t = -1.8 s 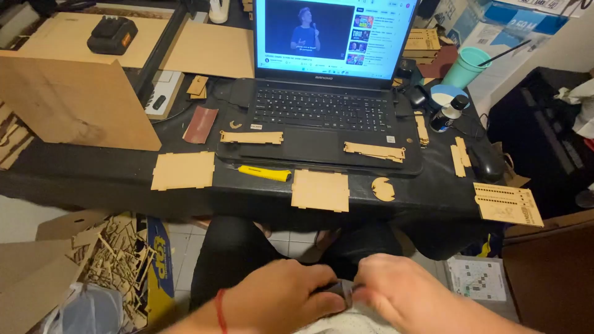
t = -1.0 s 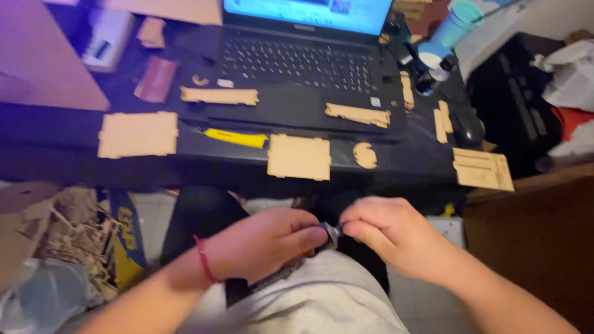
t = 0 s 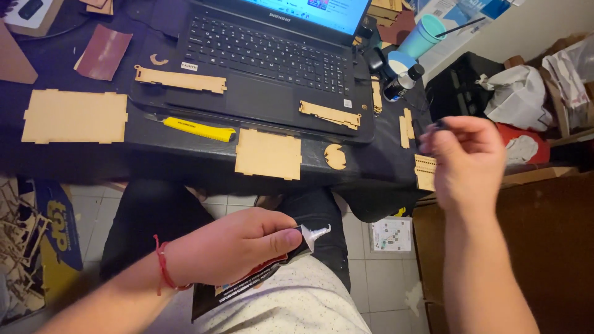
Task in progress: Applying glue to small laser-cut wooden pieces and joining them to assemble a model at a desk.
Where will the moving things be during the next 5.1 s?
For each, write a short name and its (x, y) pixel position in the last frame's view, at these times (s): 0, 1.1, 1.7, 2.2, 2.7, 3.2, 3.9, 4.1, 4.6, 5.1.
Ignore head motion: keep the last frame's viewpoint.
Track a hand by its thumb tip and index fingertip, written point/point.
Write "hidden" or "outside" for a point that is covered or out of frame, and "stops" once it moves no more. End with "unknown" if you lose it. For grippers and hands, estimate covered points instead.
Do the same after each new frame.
black glue tube: (260, 269) hidden (238, 222) (251, 212) (229, 219) (224, 227) (314, 231) (344, 234) (383, 188) (385, 191)
small black glue cap: (438, 126) (415, 107) hidden hidden hidden hidden (374, 105) stops
right hand: (437, 131)/(447, 122) (413, 115)/(412, 112) (369, 100)/(364, 93) (367, 110)/(360, 92) (363, 111)/(364, 105) (361, 110)/(364, 110) (348, 236)/(315, 207) (357, 237)/(322, 215) (370, 199)/(381, 171) (371, 202)/(384, 172)

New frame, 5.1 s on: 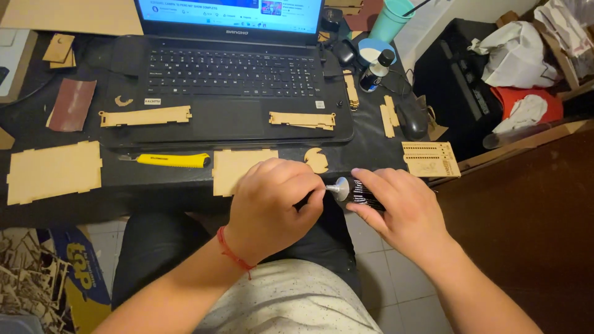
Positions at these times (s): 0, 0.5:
black glue tube: (362, 192) (358, 166)
left hand: (318, 183)/(315, 194) (288, 188)/(286, 196)
right hand: (349, 206)/(357, 173) (350, 178)/(351, 151)

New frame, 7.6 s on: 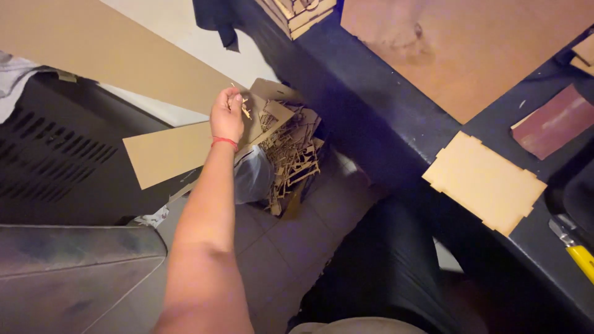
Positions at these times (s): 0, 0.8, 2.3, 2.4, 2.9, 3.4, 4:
thin wooden scrap stick with crosspiece: (243, 105) (326, 225) outside outside outside outside outside
left hand: (237, 97)/(238, 92) (282, 248)/(300, 254) outside outside outside outside outside/(481, 326)
right hand: (511, 332)/(503, 323) (452, 318)/(445, 310) outside outside outside outside outside

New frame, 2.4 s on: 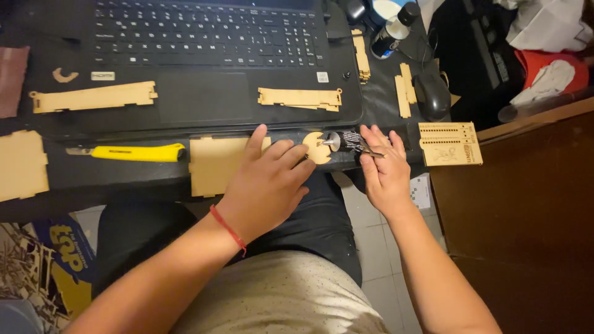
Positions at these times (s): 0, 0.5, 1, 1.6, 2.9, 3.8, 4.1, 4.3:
thin wooden scrap stick with crosspiece: (370, 153) (377, 144) (383, 147) (345, 226) (343, 181) (334, 160) (336, 162) (341, 165)
left hand: (306, 189)/(311, 164) (233, 219)/(226, 206) (137, 209)/(128, 195) (131, 224)/(111, 254) (236, 185)/(209, 210) (291, 130)/(309, 127) (250, 142)/(258, 135) (218, 155)/(225, 154)
right hand: (362, 155)/(359, 143) (369, 150)/(361, 129) (376, 153)/(369, 126) (337, 223)/(329, 226) (350, 196)/(344, 190) (343, 175)/(342, 167) (344, 176)/(339, 176) (349, 180)/(342, 180)

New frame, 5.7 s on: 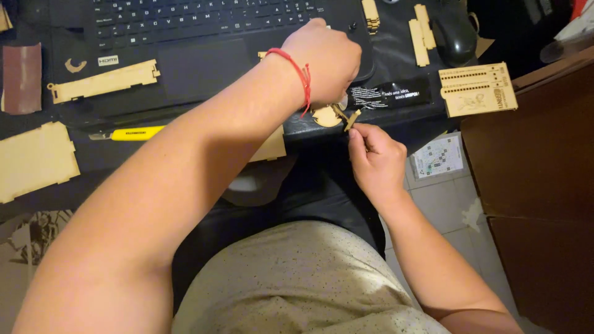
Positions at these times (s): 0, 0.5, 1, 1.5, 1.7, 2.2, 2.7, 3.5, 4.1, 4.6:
thin wooden scrap stick with crosspiece: (349, 119) (347, 118) (344, 118) (347, 118) (342, 118) (349, 120) (345, 119) (360, 143) (347, 120) (338, 118)
left hand: (338, 85)/(326, 93) (351, 98)/(348, 97) (352, 104)/(347, 96) (351, 103)/(347, 97) (351, 104)/(346, 98) (350, 103)/(348, 94) stops
right hand: (356, 133)/(352, 131) (355, 131)/(349, 131) (352, 132)/(348, 129) (355, 132)/(352, 126) (350, 133)/(348, 127) (359, 134)/(354, 130) (352, 133)/(347, 130) (371, 157)/(364, 158) (354, 133)/(352, 129) (349, 132)/(346, 129)

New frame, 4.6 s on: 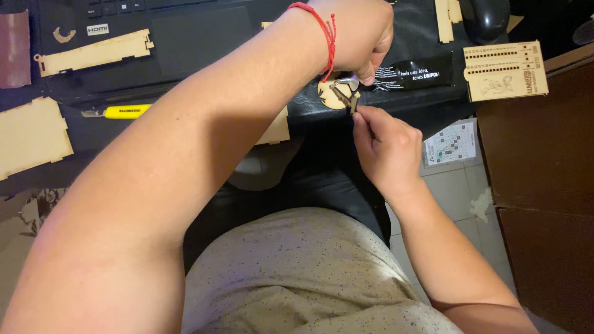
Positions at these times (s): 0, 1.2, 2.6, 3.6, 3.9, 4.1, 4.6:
thin wooden scrap stick with crosspiece: (350, 100) (361, 102) (361, 110) (357, 110) (362, 101) (358, 97) (366, 119)
left hand: (363, 84)/(362, 73) (364, 85)/(360, 74) (363, 84)/(360, 77) (353, 79)/(358, 76) (356, 79)/(360, 75) (356, 77)/(359, 77) (342, 60)/(332, 65)
right hand: (360, 117)/(357, 113) (371, 115)/(366, 118) (370, 127)/(368, 122) (370, 126)/(366, 126) (374, 115)/(369, 115) (367, 111)/(363, 111) (377, 135)/(369, 133)

